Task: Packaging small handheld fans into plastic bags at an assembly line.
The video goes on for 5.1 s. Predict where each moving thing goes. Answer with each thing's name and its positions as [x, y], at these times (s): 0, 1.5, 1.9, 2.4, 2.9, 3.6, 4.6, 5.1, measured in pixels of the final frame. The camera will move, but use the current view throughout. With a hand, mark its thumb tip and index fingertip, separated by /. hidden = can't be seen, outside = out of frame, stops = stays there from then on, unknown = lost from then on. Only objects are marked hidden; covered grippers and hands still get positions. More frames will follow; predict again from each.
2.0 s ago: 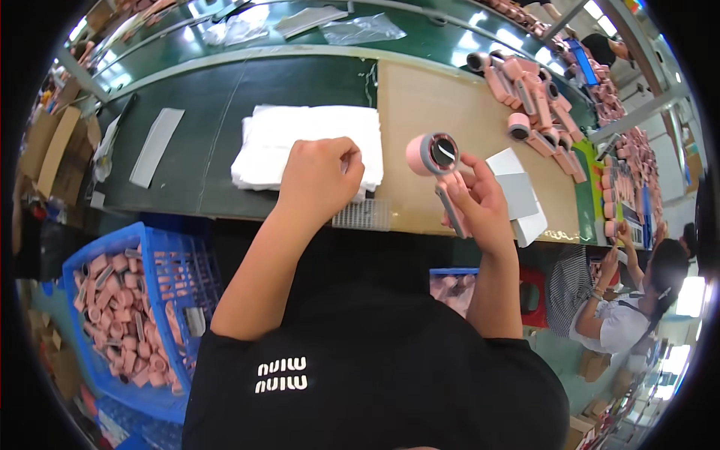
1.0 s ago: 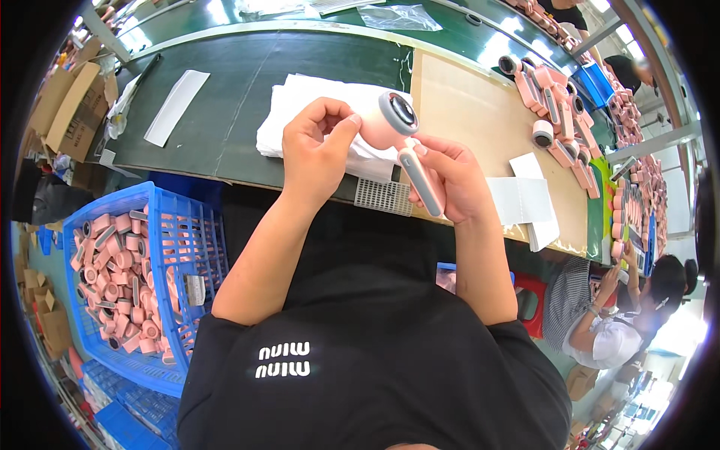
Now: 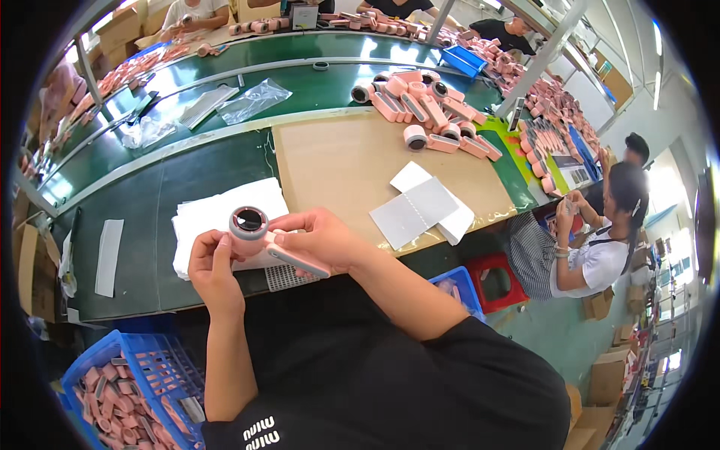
pink handheld fan: [270, 238] [258, 226] [355, 240] [451, 325] hidden hidden hidden hidden
pink handheld fan: [429, 141] [429, 141] [429, 141] [429, 141] [429, 141] [387, 155] [283, 225] [289, 223]
clear plastic bag: hidden [266, 219] [363, 227] [452, 321] hidden hidden hidden hidden
clear plastic bag: hidden hidden hidden hidden hidden hidden [263, 216] [245, 200]
left hand: [221, 236]/[224, 235] [309, 258]/[292, 248] [341, 270]/[316, 236] [278, 219]/[264, 217] [270, 218]/[267, 219] [265, 222]/[261, 225] [288, 238]/[288, 233] [276, 250]/[273, 244]
right hand: [275, 234]/[265, 230] [304, 203]/[289, 200] [404, 200]/[386, 199] [459, 341]/[464, 342] [460, 177]/[456, 180] [395, 155]/[392, 138] [290, 223]/[288, 206] [307, 208]/[296, 211]

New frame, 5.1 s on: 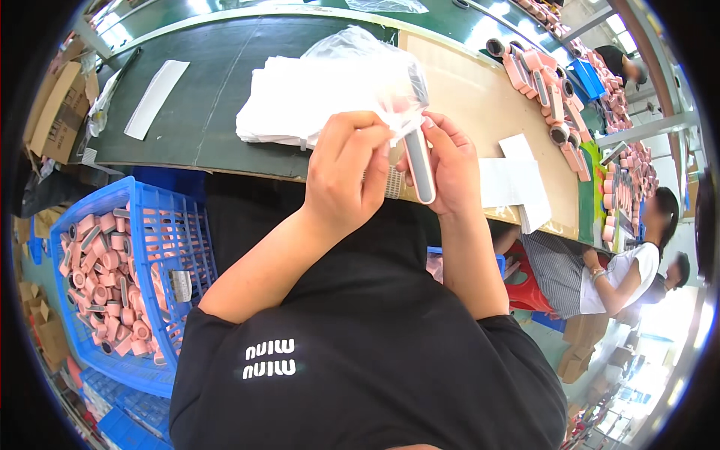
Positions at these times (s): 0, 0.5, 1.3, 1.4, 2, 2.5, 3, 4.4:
pink handheld fan: [409, 124] [425, 129] [406, 125] [404, 125] [528, 231] [462, 295] hidden hidden
pink handheld fan: hidden hidden hidden hidden hidden hidden [558, 100] [428, 130]
clear plastic bag: [369, 77] [392, 66] [406, 118] [406, 118] [539, 235] [463, 295] hidden hidden
left hand: [386, 145]/[389, 136] [382, 148]/[381, 136] [416, 198]/[420, 180] [416, 195]/[419, 177] [466, 233]/[484, 222] [389, 115]/[375, 113] [393, 119]/[389, 124] [376, 107]/[364, 103]
right hand: [429, 120]/[413, 117] [443, 132]/[420, 123] [434, 124]/[425, 125] [437, 124]/[426, 125] [581, 243]/[573, 246] [461, 306]/[457, 307] [547, 97]/[554, 90] [441, 140]/[436, 125]

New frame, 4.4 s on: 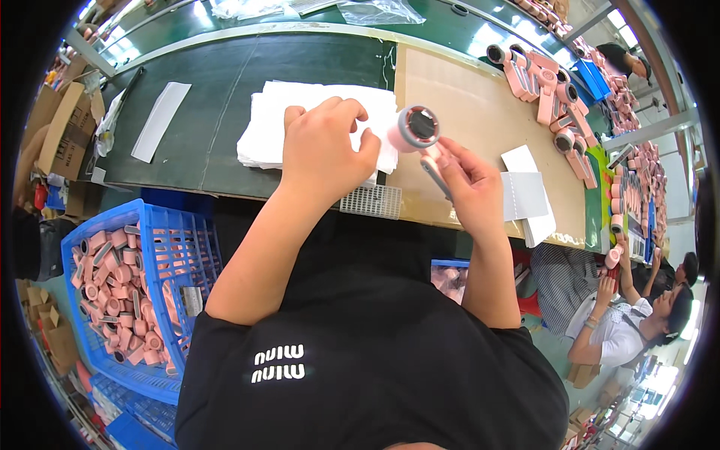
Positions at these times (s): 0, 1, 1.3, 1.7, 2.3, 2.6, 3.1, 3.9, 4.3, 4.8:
pink handheld fan: [425, 148] [393, 153] [395, 143] [406, 142] [459, 157] [482, 290] [475, 312] hidden hidden hidden
pink handheld fan: hidden hidden hidden hidden hidden hidden hidden [549, 85] [496, 126] [406, 153]
clear plastic bag: hidden [362, 133] [375, 129] [385, 109] [446, 149] [488, 291] [478, 313] hidden hidden hidden
left hand: [371, 131]/[359, 126] [364, 120]/[360, 124] [398, 162]/[396, 159] [408, 193]/[408, 190] [440, 246]/[443, 237] [391, 151]/[389, 143] [380, 142]/[372, 142] [371, 132]/[368, 133] [368, 129]/[366, 130] [369, 121]/[368, 121]
right hand: [439, 159]/[433, 143] [409, 163]/[409, 144] [409, 155]/[412, 137] [426, 160]/[397, 145] [480, 173]/[471, 179] [509, 273]/[513, 275] [495, 318]/[495, 321] [542, 89]/[559, 90] [512, 120]/[504, 113] [422, 147]/[410, 146]

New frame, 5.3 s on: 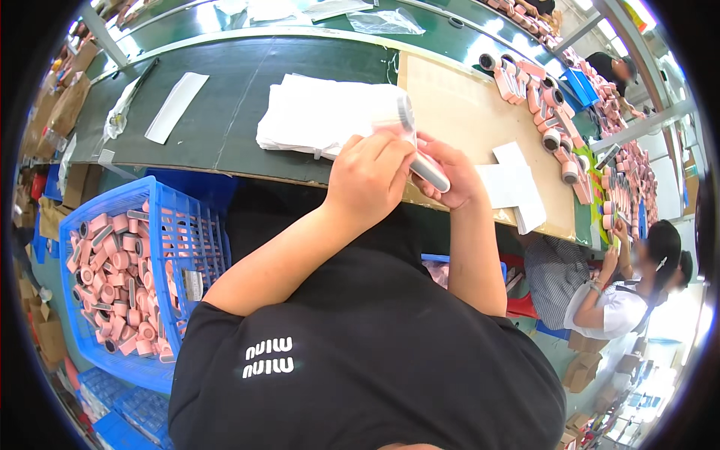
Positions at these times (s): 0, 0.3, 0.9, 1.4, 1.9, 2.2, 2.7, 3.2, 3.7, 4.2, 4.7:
pink handheld fan: [407, 146] [428, 144] [456, 157] [475, 296] [508, 270] hidden hidden hidden hidden hidden hidden
pink handheld fan: hidden hidden hidden hidden hidden hidden hidden hidden hidden [501, 64] [474, 68]
clear plastic bag: [384, 119] [400, 101] [448, 139] [476, 297] [508, 270] hidden hidden hidden hidden hidden hidden
pink handheld fan: hidden hidden hidden hidden [560, 156] [560, 156] [519, 133] [489, 126] stops
pink handheld fan: hidden hidden hidden hidden [578, 188] [578, 188] [544, 165] [532, 155] stops
pink handheld fan: hidden hidden hidden hidden hidden hidden [534, 129] [499, 117] stops
left hand: [408, 160]/[409, 155] [405, 164]/[409, 159] [439, 207]/[444, 199] [395, 250]/[374, 240] [406, 227]/[410, 226] [352, 168]/[351, 165] [345, 165]/[346, 159] [349, 167]/[349, 164] [351, 166]/[351, 163] [352, 162]/[353, 160] [354, 162]/[355, 157]
right hand: [422, 139]/[403, 143] [440, 147]/[425, 162] [464, 163]/[455, 166] [475, 309]/[479, 315] [579, 239]/[576, 244] [575, 158]/[594, 160] [528, 136]/[539, 125] [538, 82]/[546, 80] [517, 79]/[531, 81] [489, 88]/[492, 78] [495, 85]/[491, 76]

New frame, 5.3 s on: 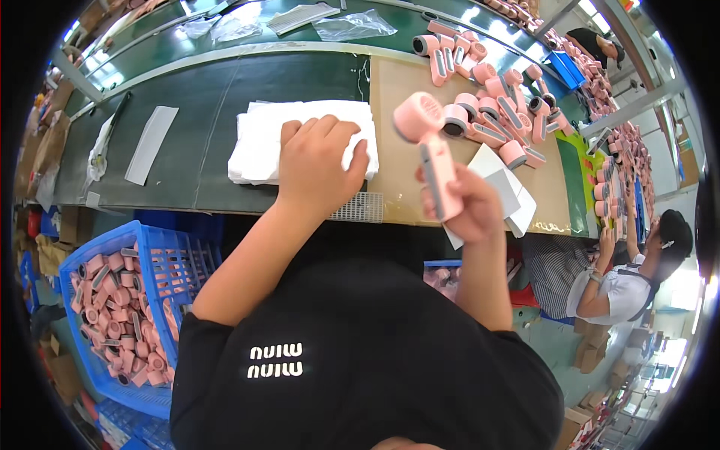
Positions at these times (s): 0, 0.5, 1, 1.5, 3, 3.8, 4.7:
pink handheld fan: [431, 148] [430, 165] [426, 155] [392, 143] [429, 185] [465, 314] hidden
clear plastic bag: hidden hidden hidden [340, 141] [420, 167] [469, 314] hidden
left hand: [359, 147]/[353, 140] [359, 140]/[355, 144] [360, 140]/[348, 144] [345, 135]/[341, 137] [407, 244]/[418, 240] [364, 139]/[362, 133] [348, 146]/[348, 147]
right hand: [460, 178]/[428, 149] [451, 171]/[427, 160] [428, 169]/[428, 147] [395, 166]/[403, 137] [457, 182]/[456, 192] [495, 316]/[495, 314] [492, 114]/[496, 98]

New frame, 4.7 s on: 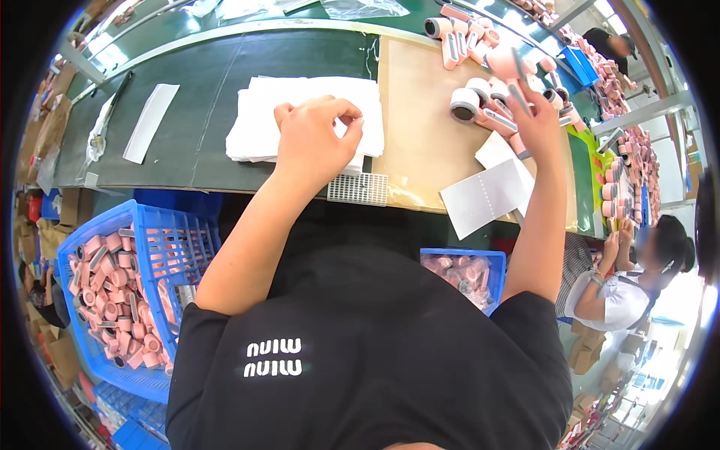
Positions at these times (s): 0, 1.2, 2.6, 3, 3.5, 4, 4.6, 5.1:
pink handheld fan: [514, 84] [370, 142] [432, 176] [458, 284] [459, 292] stops
clear plastic bag: hidden [341, 128] [422, 166] [459, 283] [460, 292] stops
grey sticker backing sheet: [483, 198] [483, 198] [483, 198] [483, 198] [483, 198] [504, 196] [521, 194] [510, 170]
left hand: [357, 123]/[357, 125] [344, 112]/[344, 114] [417, 232]/[426, 225] [380, 134]/[371, 118] [374, 129]/[364, 132] [365, 135]/[360, 137] [363, 130]/[362, 101] [358, 141]/[359, 125]
right hand: [507, 102]/[513, 87] [379, 155]/[388, 146] [480, 163]/[472, 156] [479, 291]/[477, 290] [462, 256]/[472, 232] [451, 254]/[443, 248] [538, 201]/[535, 190] [500, 198]/[526, 165]

